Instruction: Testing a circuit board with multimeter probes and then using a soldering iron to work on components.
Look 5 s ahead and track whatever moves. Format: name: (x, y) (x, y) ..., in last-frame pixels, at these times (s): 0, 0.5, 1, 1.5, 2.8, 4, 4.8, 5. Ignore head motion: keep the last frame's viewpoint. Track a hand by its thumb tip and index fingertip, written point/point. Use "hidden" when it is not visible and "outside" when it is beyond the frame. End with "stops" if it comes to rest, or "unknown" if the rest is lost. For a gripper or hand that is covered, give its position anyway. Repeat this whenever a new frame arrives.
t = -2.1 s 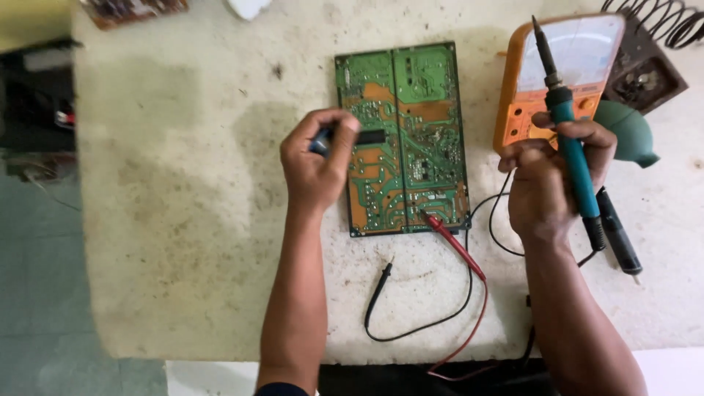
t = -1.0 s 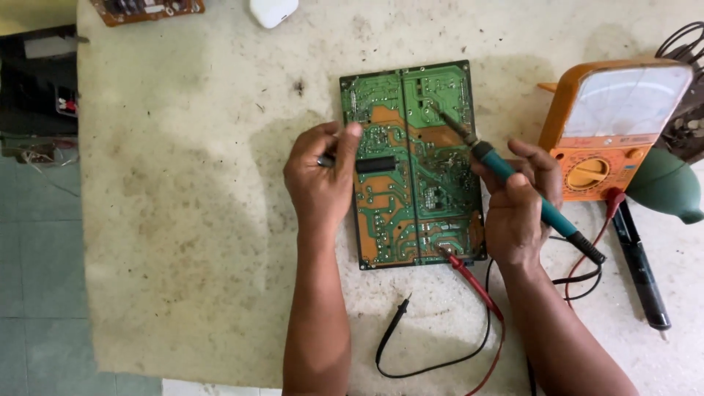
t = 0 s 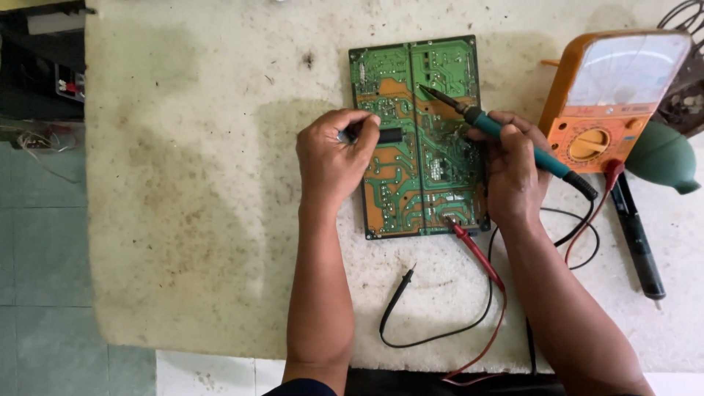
small blue spool of solder wire: (347, 136) (342, 134) (345, 134) (345, 134) (361, 134) stops
left hand: (373, 120)/(375, 123) (368, 114)/(372, 116) (369, 114)/(372, 118) (370, 115)/(373, 118) (387, 113)/(390, 116) stops
right hand: (507, 130)/(494, 114) (503, 134)/(491, 117) (505, 135)/(492, 119) (504, 133)/(492, 117) (517, 139)/(505, 124) stops

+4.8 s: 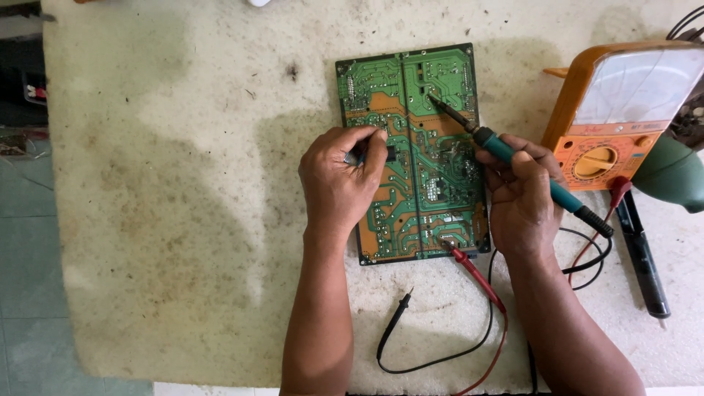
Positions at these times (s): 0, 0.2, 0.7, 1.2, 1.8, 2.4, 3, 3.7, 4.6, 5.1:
teal soldering iron: (514, 161) (515, 161) (521, 168) (520, 169) (526, 167) (525, 168) (532, 171) (527, 171) (528, 172) (535, 173)
right hand: (519, 160)/(507, 141) (520, 160)/(508, 142) (531, 166)/(517, 147) (529, 165)/(515, 149) (537, 165)/(522, 149) (536, 164)/(521, 150) (543, 165)/(527, 150) (535, 168)/(521, 154) (537, 169)/(521, 152) (543, 170)/(529, 152)

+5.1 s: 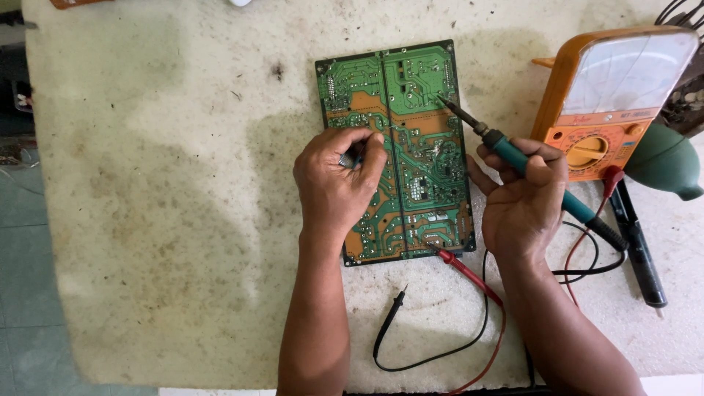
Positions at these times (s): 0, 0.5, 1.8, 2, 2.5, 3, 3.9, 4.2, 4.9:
teal soldering iron: (525, 166) (521, 168) (524, 170) (524, 170) (548, 171) (544, 219) (536, 208) stops
small blue spool of solder wire: (349, 160) (354, 159) (359, 159) (359, 159) (339, 157) (358, 160) (361, 152) stops
left hand: (376, 136)/(378, 140) (381, 137)/(383, 141) (385, 136)/(387, 138) (386, 135)/(388, 139) (369, 138)/(378, 134) (394, 146)/(388, 155) (396, 142)/(390, 151) (398, 142)/(393, 152) (400, 145)/(395, 156)
right hand: (532, 163)/(518, 145) (529, 164)/(516, 148) (530, 167)/(518, 150) (531, 168)/(518, 150) (560, 175)/(557, 152) (546, 217)/(543, 204) (537, 199)/(527, 190) stops

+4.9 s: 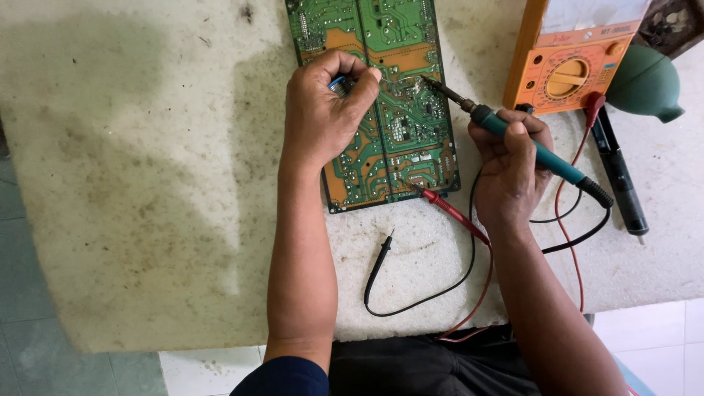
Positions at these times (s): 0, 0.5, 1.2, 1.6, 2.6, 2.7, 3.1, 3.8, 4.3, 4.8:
teal soldering iron: (515, 139) (512, 140) (507, 142) (502, 142) (499, 140) (497, 141) (495, 141) stops
small blue spool of solder wire: (338, 85) (334, 84) (332, 84) (326, 84) (320, 82) stops
left hand: (374, 73)/(370, 87) (367, 73)/(363, 88) (364, 73)/(360, 86) (357, 73)/(355, 85) (351, 72)/(348, 88) (350, 72)/(346, 88) (349, 75)/(345, 91) (346, 70)/(340, 86) (347, 68)/(331, 84) (345, 76)/(329, 79)
right hand: (516, 128)/(505, 120) (512, 131)/(504, 122) (508, 131)/(499, 122) (500, 132)/(489, 123) (499, 133)/(487, 123) (498, 132)/(485, 122) (493, 132)/(481, 120) (495, 136)/(483, 124) (495, 135)/(483, 124) (491, 134)/(478, 121)

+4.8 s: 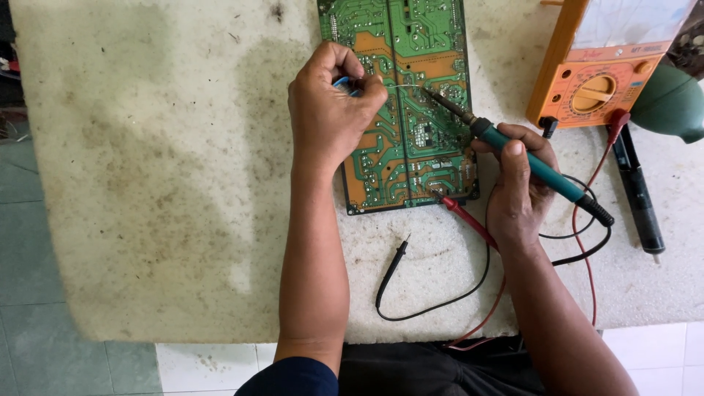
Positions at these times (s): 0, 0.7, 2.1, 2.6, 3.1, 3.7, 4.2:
teal soldering iron: (515, 152) (510, 152) (506, 153) (512, 159) (509, 159) (507, 160) (529, 160)
small blue spool of solder wire: (344, 85) (343, 85) (334, 86) (317, 92) (325, 95) (330, 94) (332, 94)
left hand: (374, 79)/(358, 81) (371, 83)/(358, 83) (362, 84)/(349, 85) (343, 90)/(331, 92) (352, 96)/(342, 96) (354, 96)/(343, 97) (367, 92)/(348, 95)
right hand: (516, 144)/(502, 131) (508, 144)/(495, 130) (503, 145)/(491, 131) (514, 151)/(500, 140) (508, 149)/(493, 141) (504, 150)/(490, 142) (531, 156)/(527, 130)

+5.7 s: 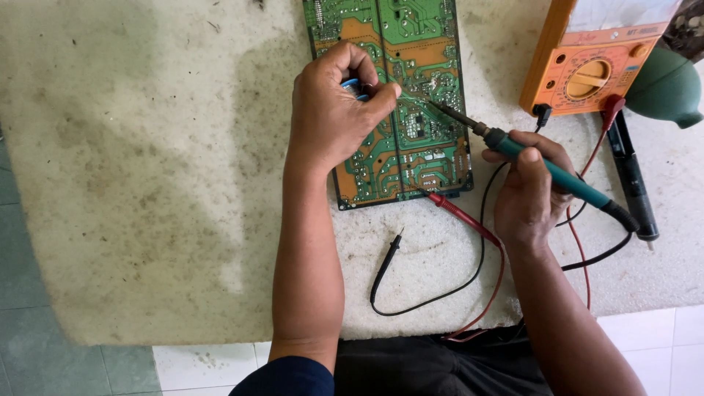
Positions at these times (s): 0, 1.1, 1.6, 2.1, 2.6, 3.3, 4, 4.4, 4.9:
teal soldering iron: (528, 161) (526, 159) (525, 160) (523, 160) (518, 158) (535, 165) (528, 166) (528, 168) (545, 172)
left hand: (392, 84)/(368, 91) (395, 85)/(370, 90) (395, 86)/(371, 91) (384, 83)/(360, 87) (385, 84)/(361, 89) (391, 91)/(368, 93) (392, 97)/(372, 98) (393, 97)/(371, 98) (405, 100)/(381, 100)
right hand: (526, 154)/(516, 139) (527, 151)/(514, 138) (524, 151)/(513, 139) (521, 151)/(511, 137) (515, 149)/(502, 136) (531, 157)/(519, 145) (525, 158)/(510, 147) (524, 161)/(510, 149) (543, 167)/(528, 155)

